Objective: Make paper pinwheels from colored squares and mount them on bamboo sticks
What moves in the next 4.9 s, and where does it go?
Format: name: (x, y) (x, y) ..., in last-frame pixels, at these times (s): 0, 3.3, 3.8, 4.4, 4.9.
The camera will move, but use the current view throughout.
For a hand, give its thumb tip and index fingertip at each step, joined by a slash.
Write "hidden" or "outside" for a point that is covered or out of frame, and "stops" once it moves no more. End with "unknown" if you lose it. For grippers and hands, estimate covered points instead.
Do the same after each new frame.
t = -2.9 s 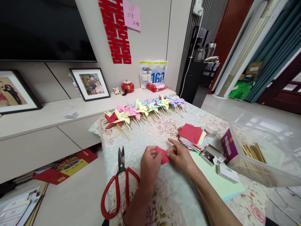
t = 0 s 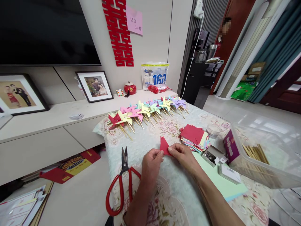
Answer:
red paper square: (165, 147) (172, 152) (163, 144) (150, 137) (147, 136)
red-handled scissors: (125, 178) (115, 165) (180, 144) (176, 151) (171, 165)
left hand: (163, 150)/(163, 154) (170, 155)/(169, 159) (162, 143)/(161, 141) (148, 132)/(148, 130) (144, 131)/(143, 132)
right hand: (168, 148)/(170, 153) (124, 175)/(122, 166) (172, 155)/(171, 146) (176, 148)/(166, 156) (168, 167)/(168, 180)

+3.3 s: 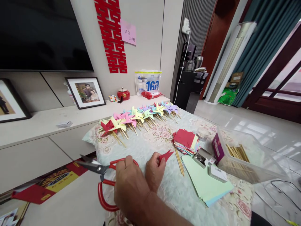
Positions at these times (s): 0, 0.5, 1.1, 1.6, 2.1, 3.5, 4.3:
red paper square: (165, 156) (157, 149) (144, 143) (141, 142) (136, 146) (138, 143) (139, 143)
red-handled scissors: (107, 175) (172, 149) (169, 156) (164, 170) (163, 172) stops
left hand: (164, 160)/(162, 164) (156, 148)/(154, 146) (142, 138)/(142, 136) (138, 138)/(137, 139) (133, 139)/(134, 141) stops
right hand: (117, 184)/(115, 175) (165, 159)/(164, 151) (169, 152)/(159, 161) (162, 171)/(162, 185) (163, 176)/(164, 188) (166, 174)/(161, 186) (160, 177)/(162, 190)

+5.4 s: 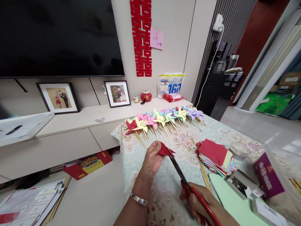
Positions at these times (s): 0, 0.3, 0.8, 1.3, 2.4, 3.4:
red paper square: (165, 151) (167, 152) (166, 149) (168, 153) (181, 172) (186, 180)
red-handled scissors: (189, 187) (190, 186) (191, 186) (190, 185) (206, 173) (208, 176)
left hand: (162, 144)/(160, 146) (164, 145)/(162, 147) (163, 144)/(160, 146) (166, 146)/(164, 149) (177, 162)/(173, 165) (176, 175)/(174, 170)
right hand: (188, 193)/(186, 208) (190, 192)/(183, 199) (196, 197)/(187, 199) (197, 191)/(190, 206) (195, 171)/(194, 167) (196, 181)/(194, 171)

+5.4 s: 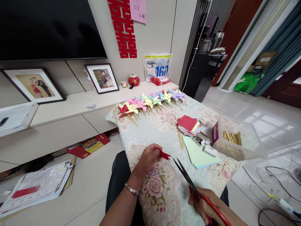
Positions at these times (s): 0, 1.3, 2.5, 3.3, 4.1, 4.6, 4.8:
red-handled scissors: (196, 192) (196, 195) (194, 192) (192, 189) (203, 192) (200, 198) (198, 199)
left hand: (161, 150)/(161, 150) (163, 151)/(162, 150) (164, 154)/(164, 152) (166, 157)/(166, 156) (162, 154)/(161, 154) stops
right hand: (204, 203)/(198, 211) (196, 204)/(195, 212) (193, 197)/(193, 210) (189, 192)/(190, 206) (205, 204)/(202, 212) (205, 210)/(200, 214) (204, 208)/(200, 213)

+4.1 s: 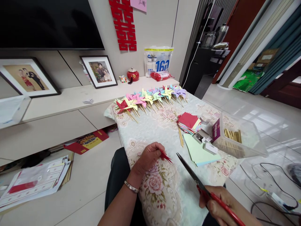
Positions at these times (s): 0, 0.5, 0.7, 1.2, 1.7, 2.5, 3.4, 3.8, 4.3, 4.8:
red paper square: (165, 157) (164, 157) (164, 157) (166, 160) (168, 162) (160, 167) (175, 145) stops
red-handled scissors: (205, 191) (201, 196) (199, 197) (195, 193) (198, 179) (152, 134) stops
left hand: (163, 151)/(162, 152) (163, 153)/(162, 153) (163, 153)/(162, 152) (167, 157)/(166, 157) (165, 156)/(165, 157) (160, 164)/(159, 164) (172, 141)/(168, 138) (176, 149)/(171, 138) (175, 147)/(171, 140) (175, 146)/(174, 142)
right hand: (206, 202)/(202, 209) (207, 209)/(200, 211) (205, 206)/(200, 210) (195, 203)/(194, 209) (204, 189)/(195, 196) (153, 140)/(154, 137) (176, 145)/(177, 137) stops

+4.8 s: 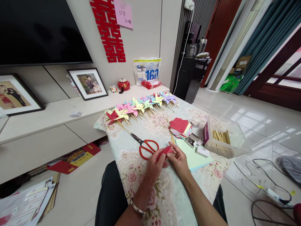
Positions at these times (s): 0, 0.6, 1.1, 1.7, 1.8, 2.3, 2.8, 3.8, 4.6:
left hand: (166, 154)/(166, 149) (159, 149)/(164, 151) (156, 149)/(162, 150) (157, 148)/(162, 152) (157, 149)/(162, 153) (157, 148)/(162, 154) (159, 150)/(164, 153) (164, 155)/(162, 150) (161, 151)/(159, 148)
right hand: (168, 153)/(168, 142) (168, 154)/(168, 144) (167, 156)/(165, 148) (168, 157)/(165, 153) (167, 157)/(165, 153) (168, 155)/(166, 156) (170, 152)/(169, 153) (167, 154)/(166, 155) (169, 153)/(166, 151)

